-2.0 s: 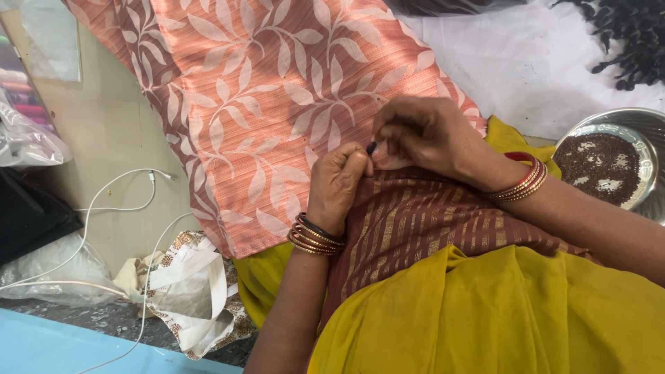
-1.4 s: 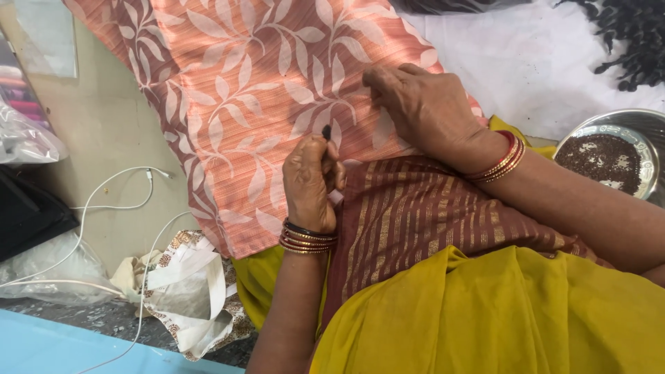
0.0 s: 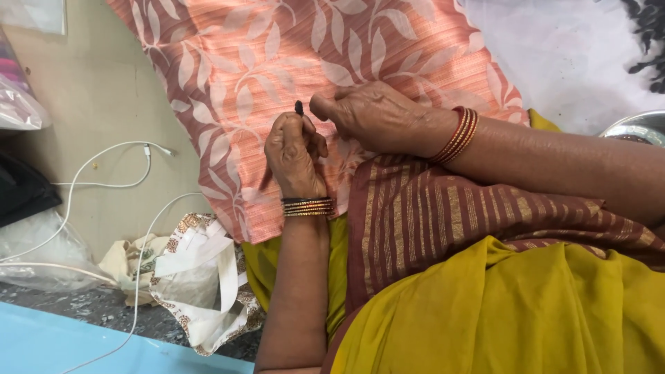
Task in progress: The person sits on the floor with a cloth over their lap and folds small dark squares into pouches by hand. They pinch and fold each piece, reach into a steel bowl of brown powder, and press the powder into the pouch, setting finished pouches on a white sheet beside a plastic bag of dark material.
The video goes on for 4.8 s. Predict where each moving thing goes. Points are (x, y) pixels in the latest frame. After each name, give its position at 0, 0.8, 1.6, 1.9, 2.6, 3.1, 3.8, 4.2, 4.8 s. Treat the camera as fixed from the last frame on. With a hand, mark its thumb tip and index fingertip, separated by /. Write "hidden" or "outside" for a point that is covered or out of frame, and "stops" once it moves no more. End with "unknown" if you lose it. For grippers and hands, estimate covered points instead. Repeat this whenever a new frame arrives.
small black fabric pouch: (299, 107) (302, 109) (351, 119) (377, 117) (458, 130) (450, 129) (480, 109) (486, 121) (446, 127)
left hand: (292, 115)/(306, 130) (294, 112)/(309, 131) (345, 118)/(349, 144) (370, 119)/(367, 146) (472, 133)/(437, 153) (451, 137)/(442, 130) (416, 129)/(427, 128) (409, 128)/(423, 121) (429, 126)/(432, 131)
right hand: (343, 120)/(331, 109) (346, 124)/(335, 108) (602, 150)/(604, 138) (600, 133)/(620, 120) (466, 143)/(459, 122) (469, 133)/(460, 123) (518, 98)/(497, 96) (501, 114)/(489, 114) (470, 123)/(466, 114)

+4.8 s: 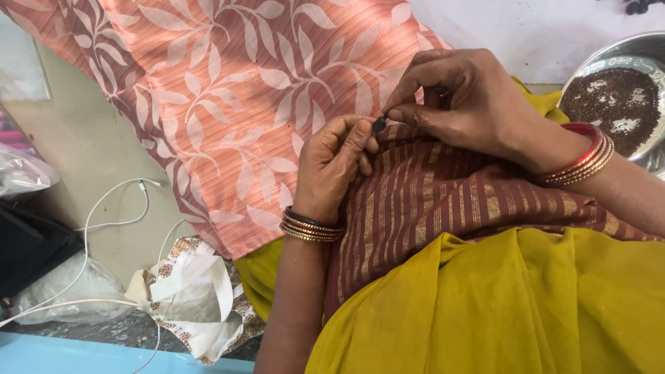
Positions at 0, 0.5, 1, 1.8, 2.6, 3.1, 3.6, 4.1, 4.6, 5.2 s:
small black fabric pouch: (379, 124) (377, 126) (378, 126) (379, 125) (378, 130) (378, 133) (371, 131) (363, 129) hidden hidden
left hand: (364, 125)/(375, 126) (367, 129)/(377, 134) (372, 131)/(378, 137) (373, 129)/(372, 117) (375, 131)/(375, 136) (373, 135)/(372, 132) (352, 126)/(379, 148) (364, 125)/(377, 136) (364, 129)/(365, 115) (331, 116)/(383, 145)
right hand: (396, 118)/(390, 109) (393, 125)/(376, 108) (396, 136)/(379, 109) (391, 133)/(395, 131) (389, 145)/(345, 103) (395, 130)/(368, 79) (394, 141)/(352, 118) (378, 135)/(360, 109) (384, 127)/(380, 93) (393, 152)/(364, 149)

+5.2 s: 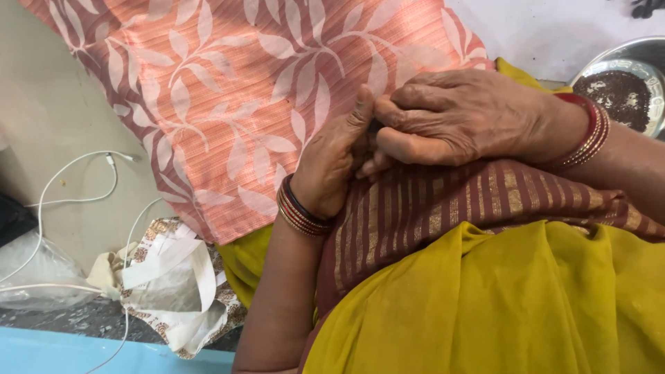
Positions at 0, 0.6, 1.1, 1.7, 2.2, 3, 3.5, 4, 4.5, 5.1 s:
small black fabric pouch: hidden hidden hidden (423, 57) outside outside outside stops
left hand: (351, 91)/(399, 128) (379, 104)/(376, 109) (376, 115)/(381, 97) (369, 112)/(359, 80) (338, 107)/(330, 91) (327, 113)/(320, 107) (202, 118)/(211, 117) (181, 130)/(206, 124) (187, 126)/(216, 119) (186, 125)/(220, 110)
right hand: (409, 137)/(383, 130) (395, 106)/(393, 72) (400, 113)/(395, 85) (437, 72)/(434, 51) outside outside (431, 29)/(425, 11) (285, 121)/(280, 116) (282, 107)/(281, 100) (257, 58)/(261, 49)

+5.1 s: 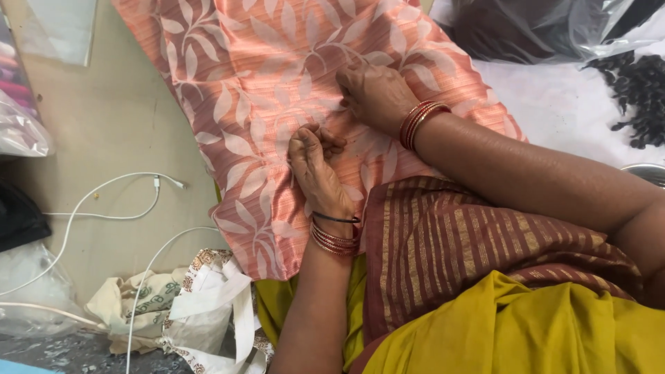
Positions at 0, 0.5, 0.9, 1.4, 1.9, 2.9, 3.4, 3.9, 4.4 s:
left hand: (299, 132)/(321, 128) (303, 132)/(324, 128) (309, 128)/(322, 128) (325, 126)/(338, 126) (338, 131)/(348, 136) (342, 116)/(356, 126) (348, 116)/(356, 127) (348, 122)/(356, 129) (348, 125)/(354, 132)
right hand: (345, 98)/(352, 92) (362, 94)/(336, 71) (365, 111)/(346, 97) (629, 185)/(623, 181) (591, 178)/(605, 168) (482, 5)/outside outside outside outside

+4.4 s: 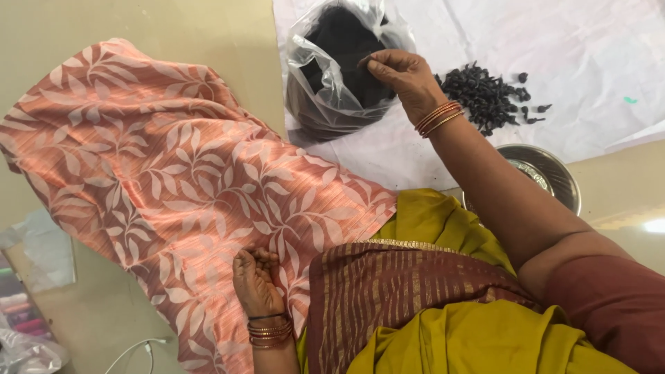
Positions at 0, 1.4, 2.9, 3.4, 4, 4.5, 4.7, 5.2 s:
sheer black fabric piece: (361, 62) (315, 220) (293, 240) (295, 242) (296, 243) (301, 254) (303, 250) (307, 246)
left hand: (240, 251)/(252, 250) (299, 236)/(295, 227) (297, 244)/(293, 244) (295, 243)/(290, 245) (289, 241)/(289, 237) (306, 250)/(301, 254) (311, 254)/(302, 254) (310, 251)/(305, 249)
right hand: (373, 67)/(370, 62) (313, 200)/(308, 201) (302, 240)/(294, 227) (308, 242)/(306, 236) (306, 235)/(300, 218) (372, 210)/(375, 206) (441, 191)/(444, 185) (490, 192)/(500, 183)

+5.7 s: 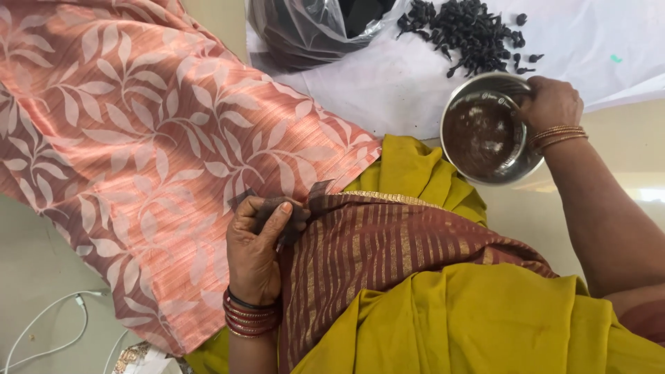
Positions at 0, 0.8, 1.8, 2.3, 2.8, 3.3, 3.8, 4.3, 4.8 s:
sheer black fabric piece: (284, 206) (289, 207) (292, 209) (296, 204) (298, 203) (297, 203) (295, 203) (286, 202) (282, 206)
steel bowl of brown powder: (494, 129) (502, 116) stops
left hand: (283, 207)/(278, 207) (280, 207)/(274, 207) (275, 206)/(269, 205) (278, 203)/(273, 201) (279, 202)/(274, 200) (279, 201)/(273, 198) (275, 201)/(268, 200) (270, 203)/(271, 201) (271, 206)/(280, 195)
right hand: (524, 98)/(523, 90) (419, 119)/(417, 101) (487, 99)/(490, 93) (475, 137)/(460, 136) (486, 127)/(470, 119) (465, 131)/(458, 118) (458, 130)/(456, 108) (460, 114)/(465, 102) (306, 183)/(301, 167)

